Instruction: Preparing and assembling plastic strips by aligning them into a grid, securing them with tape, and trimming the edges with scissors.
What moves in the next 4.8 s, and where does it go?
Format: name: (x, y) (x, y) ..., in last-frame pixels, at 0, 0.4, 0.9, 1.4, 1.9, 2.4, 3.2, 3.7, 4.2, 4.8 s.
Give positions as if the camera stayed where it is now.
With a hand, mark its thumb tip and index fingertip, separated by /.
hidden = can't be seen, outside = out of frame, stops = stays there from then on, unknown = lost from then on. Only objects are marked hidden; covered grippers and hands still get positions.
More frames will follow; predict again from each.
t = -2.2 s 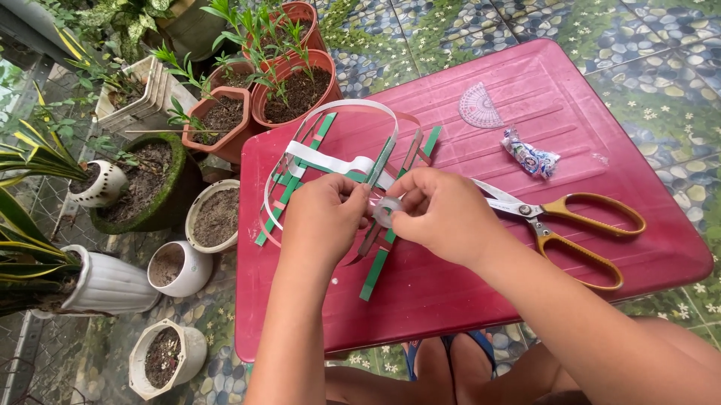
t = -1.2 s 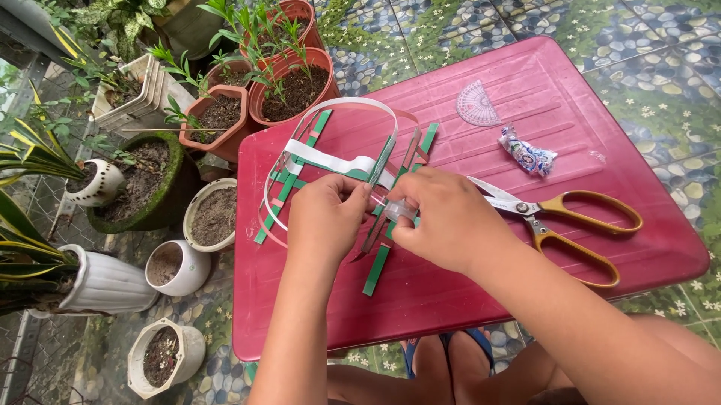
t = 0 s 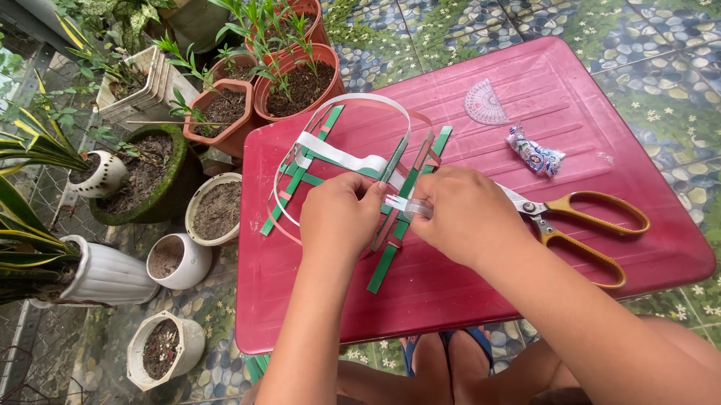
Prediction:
green, white and pink plastic strip frame: (351, 177) (351, 177) (352, 177) (351, 177) (359, 178) (359, 178) (368, 173) (367, 178) stops
small roll of clear tape: (419, 208) (420, 210) (423, 210) (424, 211) (428, 216) (433, 219) (394, 242) (366, 261) (376, 259) (378, 262)
left hand: (379, 189)/(380, 203) (378, 189)/(379, 202) (376, 191)/(378, 202) (378, 191)/(377, 201) (379, 223)/(385, 230) (450, 255)/(410, 214) (405, 250)/(382, 227) (383, 267)/(359, 232) (388, 268)/(351, 234) (390, 268)/(371, 251)
right hand: (423, 213)/(425, 209) (424, 215)/(430, 216) (427, 217)/(432, 216) (428, 219)/(436, 220) (427, 228)/(437, 225) (439, 235)/(440, 223) (408, 265)/(407, 260) (362, 299)/(367, 279) (382, 274)/(382, 270) (549, 237)/(564, 222)

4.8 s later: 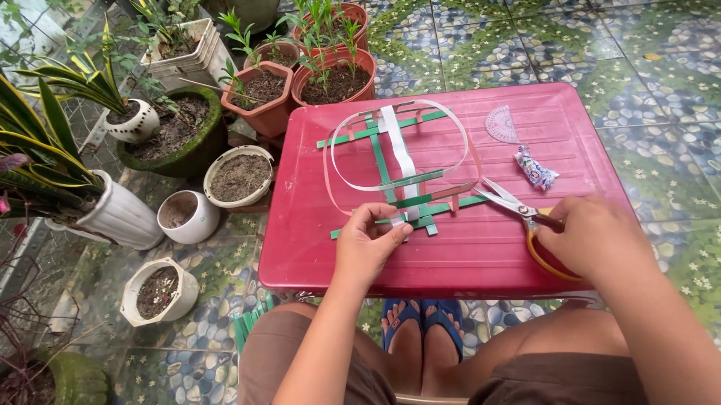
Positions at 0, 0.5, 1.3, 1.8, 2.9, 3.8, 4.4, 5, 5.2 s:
small roll of clear tape: (399, 223) (398, 225) (394, 226) (393, 227) (395, 226) (408, 234) (463, 242) hidden hidden
yellow-handled scissors: (539, 219) (540, 219) (500, 231) (468, 214) (463, 209) (544, 215) (532, 203) stops
left hand: (408, 229)/(395, 214) (407, 230)/(386, 215) (405, 231)/(385, 217) (404, 231)/(381, 216) (407, 232)/(396, 218) (420, 240)/(411, 228) (417, 212)/(413, 223) (386, 204)/(380, 200) (393, 206)/(386, 201)
right hand: (538, 230)/(551, 223) (537, 238)/(563, 220) (498, 252)/(522, 247) (471, 229)/(484, 229) (470, 225)/(476, 225) (541, 230)/(569, 233) (514, 215)/(520, 204) (422, 201)/(417, 193) (421, 198)/(416, 191)

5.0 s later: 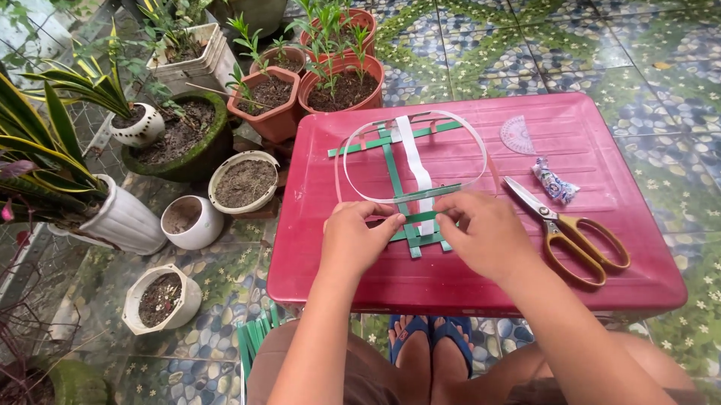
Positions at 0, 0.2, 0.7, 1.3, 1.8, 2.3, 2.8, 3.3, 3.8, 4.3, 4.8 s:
left hand: (403, 219)/(396, 214) (409, 221)/(401, 215) (400, 210)/(398, 213) (401, 205)/(398, 208) (386, 212)/(383, 214) (392, 182)/(397, 188) (390, 201)/(392, 205) (383, 193)/(388, 194) (393, 177)/(385, 182) (388, 177)/(383, 184) (389, 176)/(379, 182)
right hand: (440, 217)/(435, 208) (439, 214)/(434, 206) (436, 219)/(431, 210) (425, 226)/(422, 214) (416, 230)/(409, 208) (417, 231)/(409, 209) (416, 234)/(406, 208) (416, 234)/(406, 209) (418, 233)/(406, 209) (421, 223)/(410, 211) (419, 231)/(409, 213)

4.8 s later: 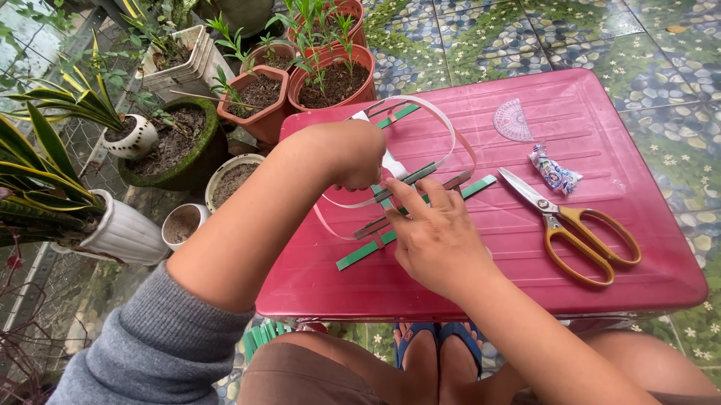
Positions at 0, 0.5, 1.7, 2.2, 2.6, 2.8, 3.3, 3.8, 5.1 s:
green, white and pink plastic strip frame: (388, 168) (389, 169) (395, 167) (394, 169) (393, 169) (396, 167) (394, 167) (394, 164) (378, 180)
left hand: (372, 178)/(363, 184) (368, 178)/(357, 182) (381, 196)/(381, 199) (380, 194)/(381, 194) (383, 200)/(376, 198) (381, 198)/(373, 200) (391, 209)/(387, 214) (384, 190)/(381, 200) (355, 208)/(355, 215)
right hand: (405, 236)/(393, 218) (405, 233)/(391, 218) (407, 236)/(395, 219) (407, 237)/(395, 219) (407, 240)/(405, 231) (409, 239)/(407, 230) (407, 237)/(398, 227) (407, 237)/(393, 223) (481, 174)/(470, 162)

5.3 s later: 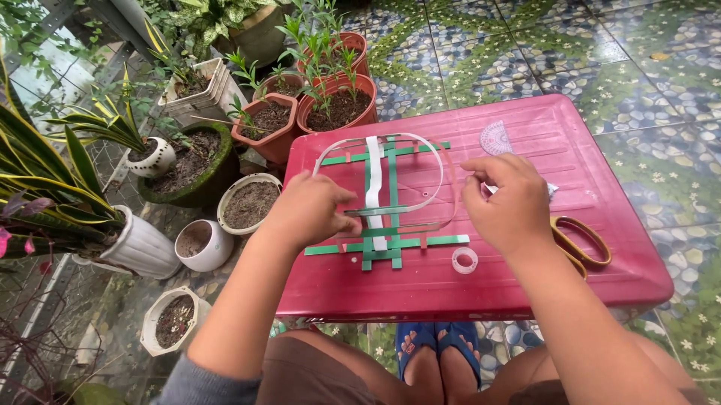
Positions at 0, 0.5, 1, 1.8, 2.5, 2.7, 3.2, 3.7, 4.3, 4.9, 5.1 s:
small roll of clear tape: (464, 260) (464, 260) (464, 260) (433, 221) (427, 220) (427, 223) (426, 229) (429, 231) (429, 231) (425, 218) (436, 211)
left hand: (357, 230)/(355, 203) (366, 202)/(355, 190) (417, 222)/(420, 240) (416, 218)/(427, 209) (426, 230)/(413, 216) (409, 214)/(416, 207) (418, 221)/(418, 209) (415, 219)/(420, 210) (414, 218)/(420, 212) (410, 213)/(411, 203) (408, 212)/(410, 194)
right hand: (473, 178)/(464, 168) (479, 187)/(473, 176) (444, 273)/(479, 251) (422, 231)/(412, 202) (416, 232)/(410, 200) (410, 234)/(405, 200) (399, 245)/(410, 216) (407, 250)/(425, 227) (410, 251)/(429, 216) (410, 237)/(423, 204) (427, 209)/(430, 198)

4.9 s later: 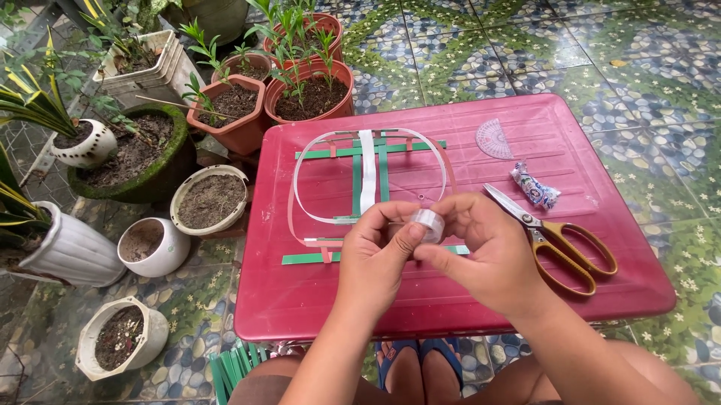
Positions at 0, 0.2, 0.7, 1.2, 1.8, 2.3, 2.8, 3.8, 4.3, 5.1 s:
small roll of clear tape: (427, 226) (441, 219) (439, 226) (435, 226) (444, 219) (444, 229) (439, 243) (431, 228) (435, 228) (408, 250)
left hand: (420, 226)/(418, 212) (419, 225)/(419, 202) (422, 226)/(421, 237) (416, 231)/(418, 245) (407, 230)/(409, 240) (415, 246)/(421, 255) (410, 241)/(414, 251) (399, 240)/(408, 246) (381, 221)/(393, 231) (392, 200)/(397, 201)
right hand: (420, 253)/(435, 215) (441, 221)/(447, 209) (434, 223)/(432, 218) (436, 225)/(440, 225) (449, 214)/(449, 214) (448, 234)/(447, 216) (437, 272)/(425, 220) (425, 240)/(419, 208) (428, 238)/(422, 221) (409, 251)/(396, 240)

